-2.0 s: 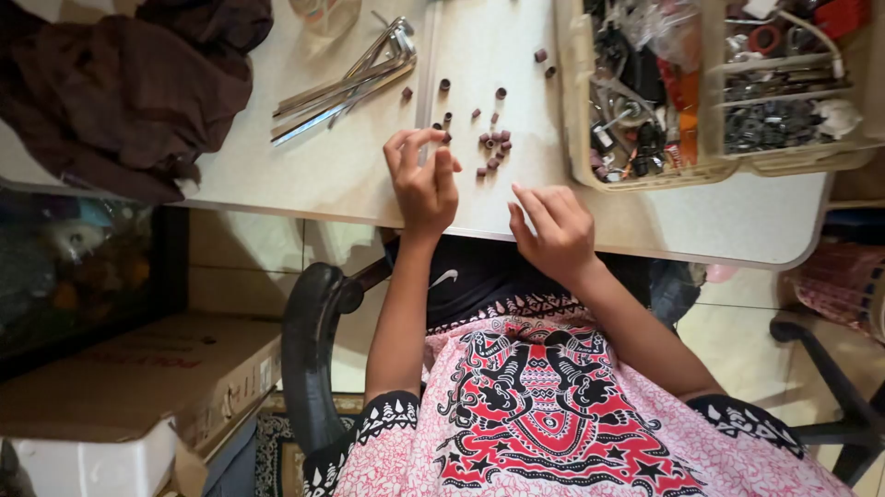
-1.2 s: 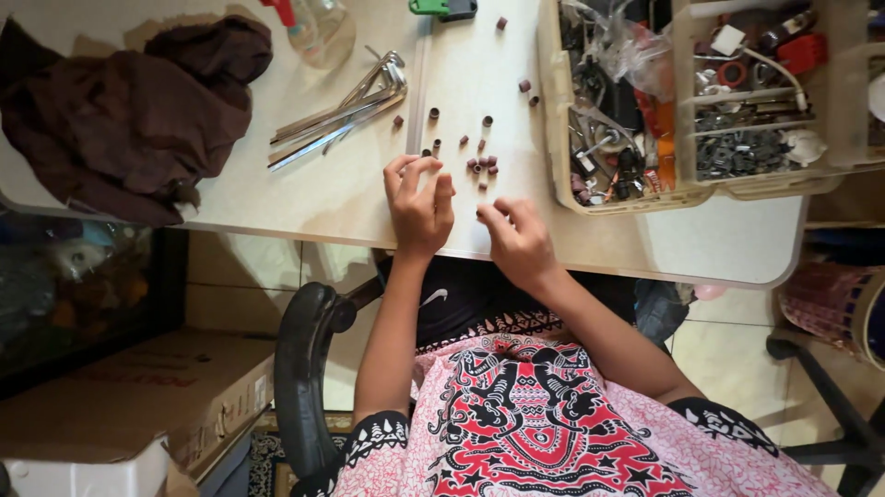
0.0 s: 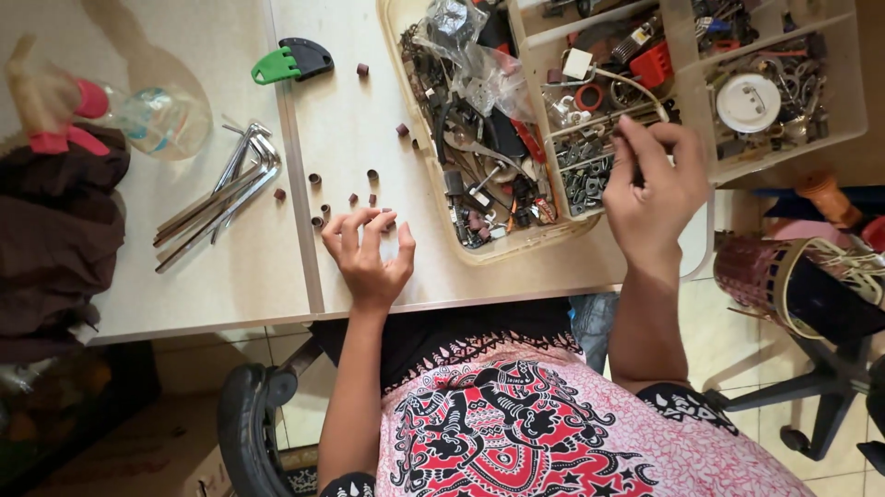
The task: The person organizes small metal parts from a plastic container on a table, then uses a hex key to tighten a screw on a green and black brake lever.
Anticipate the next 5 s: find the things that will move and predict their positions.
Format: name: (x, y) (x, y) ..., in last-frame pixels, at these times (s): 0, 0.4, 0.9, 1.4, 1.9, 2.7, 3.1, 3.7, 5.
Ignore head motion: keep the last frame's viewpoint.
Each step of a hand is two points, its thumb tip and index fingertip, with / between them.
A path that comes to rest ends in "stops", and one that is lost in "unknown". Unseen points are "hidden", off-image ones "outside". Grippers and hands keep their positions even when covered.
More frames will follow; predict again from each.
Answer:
small brown sanding drum: (279, 195) (279, 195) (279, 195) (279, 195) (279, 195) (279, 195) (277, 205) hidden (438, 252)
left hand: (399, 228)/(392, 219) (395, 230)/(387, 221) (396, 231)/(391, 223) (392, 232)/(389, 224) (387, 234)/(378, 228) (367, 239)/(360, 225) (299, 212)/(286, 191) (315, 203)/(313, 188) (435, 250)/(431, 239)
right hand: (621, 143)/(628, 121) (636, 147)/(640, 109) (623, 144)/(618, 109) (628, 219)/(625, 206) (522, 248)/(532, 236) (496, 257)/(491, 252) (422, 321)/(395, 320) (509, 286)/(498, 275) (447, 257)/(437, 249)

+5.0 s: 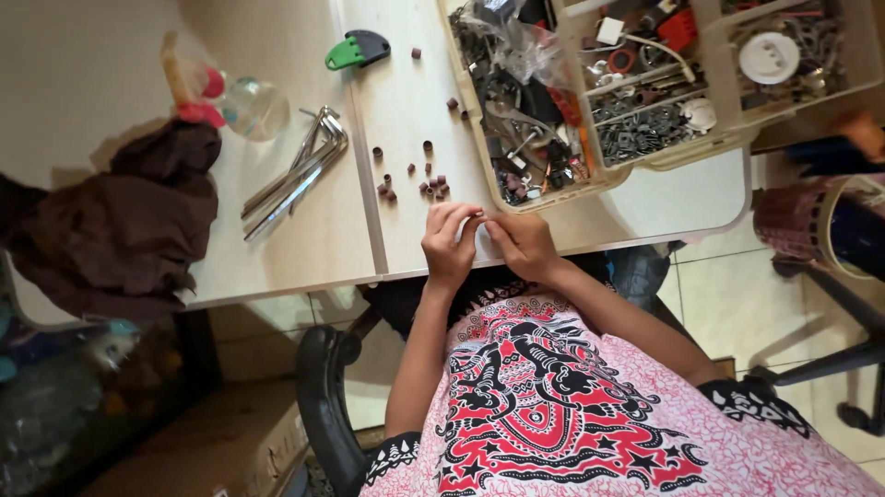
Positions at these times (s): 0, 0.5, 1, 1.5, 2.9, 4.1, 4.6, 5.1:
small brown sanding drum: (481, 215) (477, 204) (558, 160) (668, 101) hidden hidden hidden hidden
left hand: (478, 215)/(474, 204) (470, 213)/(468, 200) (468, 211)/(464, 189) (466, 188)/(474, 167) (392, 199)/(356, 171) (390, 197)/(373, 180) (391, 195)/(380, 180) (392, 198)/(381, 182)
right hand: (490, 222)/(480, 214) (478, 212)/(476, 198) (481, 243)/(479, 225) (665, 120)/(678, 93) (462, 247)/(445, 234) (441, 203)/(434, 183) (449, 205)/(444, 191) (450, 206)/(444, 188)

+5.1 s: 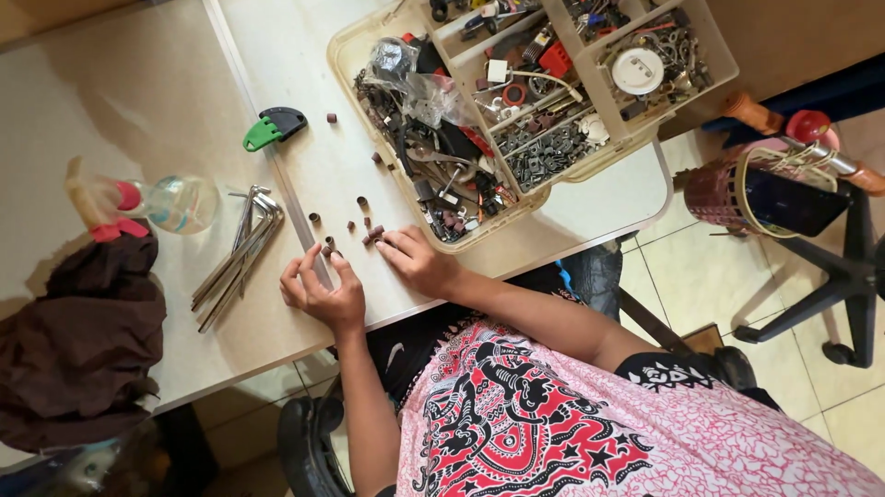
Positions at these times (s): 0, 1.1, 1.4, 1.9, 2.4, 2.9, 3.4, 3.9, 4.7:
left hand: (334, 261)/(319, 250) (330, 263)/(322, 255) (365, 269)/(358, 258) (373, 268)/(370, 254) (374, 266)/(367, 254) (375, 269)/(368, 258) (373, 263)/(361, 260) (359, 262)/(344, 261) (369, 256)/(340, 250)
right hand: (392, 256)/(381, 242) (394, 257)/(378, 243) (391, 258)/(376, 247) (393, 254)/(380, 247) (390, 260)/(376, 256) (384, 266)/(384, 256) (394, 260)/(387, 250) (398, 268)/(380, 250) (392, 282)/(384, 269)

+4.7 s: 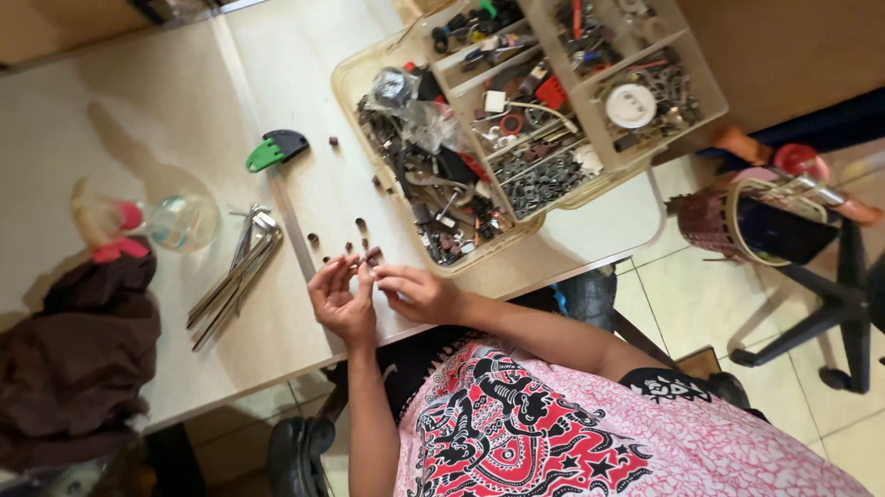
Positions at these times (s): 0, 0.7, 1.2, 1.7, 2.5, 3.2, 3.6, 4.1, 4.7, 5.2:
small brown sanding drum: (354, 261) (353, 260) (356, 258) (365, 264) (374, 275) (494, 203) (557, 168) (546, 138) hidden hidden
small brown sanding drum: (378, 283) (467, 220) (549, 161) hidden hidden hidden hidden hidden hidden hidden
left hand: (364, 269)/(336, 263) (351, 269)/(346, 258) (361, 264)/(346, 256) (364, 266)/(360, 253) (387, 281)/(375, 256) (378, 269)/(382, 262) (369, 275)/(376, 264) (363, 272)/(368, 266) (350, 274)/(334, 261) (355, 266)/(295, 262)
right hand: (386, 294)/(379, 281) (426, 328)/(417, 318) (553, 171)/(554, 165) (552, 172)/(552, 165) (387, 291)/(369, 283) (496, 208)/(501, 191) (553, 168)/(564, 161) (542, 142)/(552, 129) (555, 146)/(557, 127) (395, 307)/(376, 304)

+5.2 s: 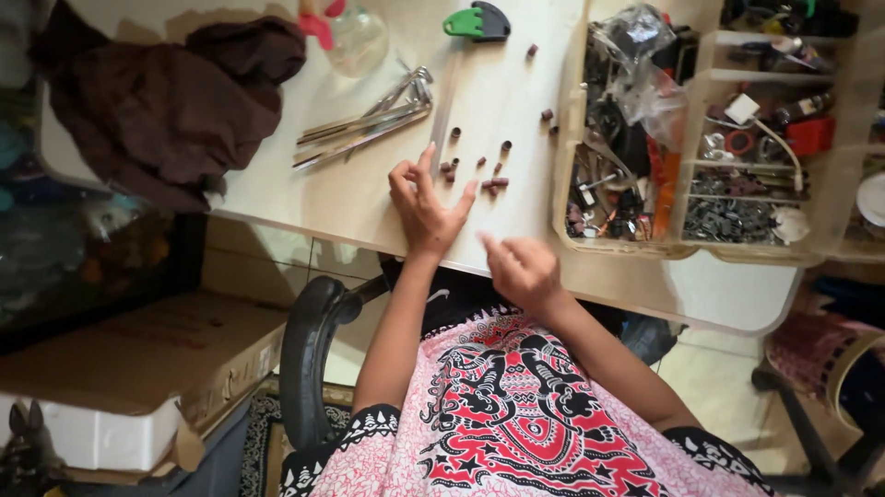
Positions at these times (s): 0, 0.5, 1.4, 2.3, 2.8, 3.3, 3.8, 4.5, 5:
small brown sanding drum: (449, 177) (449, 177) (451, 200) (456, 203) (454, 195) (454, 180) (492, 191) (689, 212) (682, 217)
small brown sanding drum: hidden hidden hidden (500, 199) (511, 199) (553, 253) (677, 235) (775, 204) (780, 198)
left hand: (470, 186)/(428, 148) (471, 192)/(437, 158) (459, 201)/(451, 180) (467, 203)/(461, 187) (462, 196)/(460, 185) (456, 181)/(462, 163) (489, 188)/(504, 178) (677, 205)/(716, 196) (667, 215)/(704, 204)
right hand: (493, 245)/(483, 231) (486, 220)/(492, 195) (491, 220)/(496, 202) (502, 210)/(503, 196) (516, 208)/(514, 192) (570, 266)/(564, 251) (688, 248)/(693, 236) (781, 216)/(789, 210) (780, 215)/(790, 197)

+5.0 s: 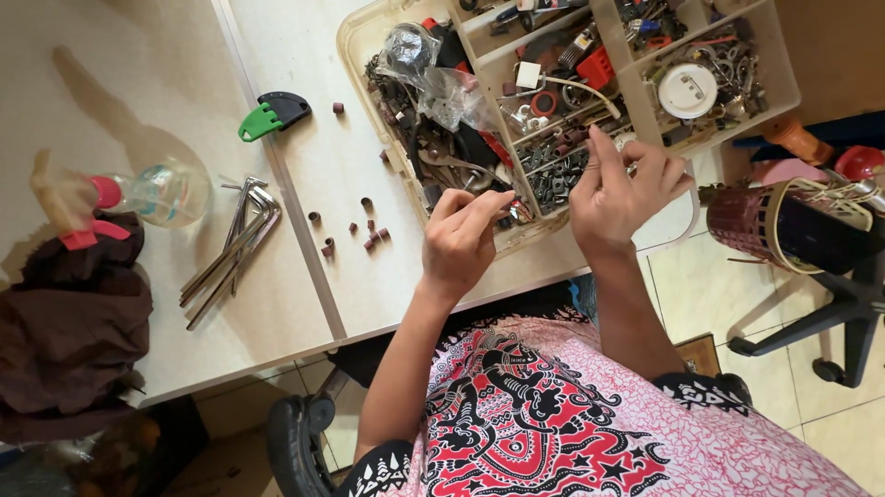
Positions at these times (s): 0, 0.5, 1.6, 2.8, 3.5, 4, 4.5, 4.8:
small brown sanding drum: (509, 202) (538, 164) hidden hidden hidden hidden hidden hidden
left hand: (492, 211)/(507, 193) (520, 173)/(539, 149) (529, 172)/(541, 151) (301, 276)/(309, 273) (329, 282)/(325, 261) (349, 266)/(343, 245) (356, 266)/(349, 247) (359, 265)/(357, 248)
right hand: (596, 147)/(591, 130) (595, 150)/(597, 140) (598, 151)/(600, 140) (409, 312)/(386, 315) (371, 256)/(358, 237) (369, 261)/(361, 249) (369, 269)/(361, 258) (370, 270)/(364, 259)

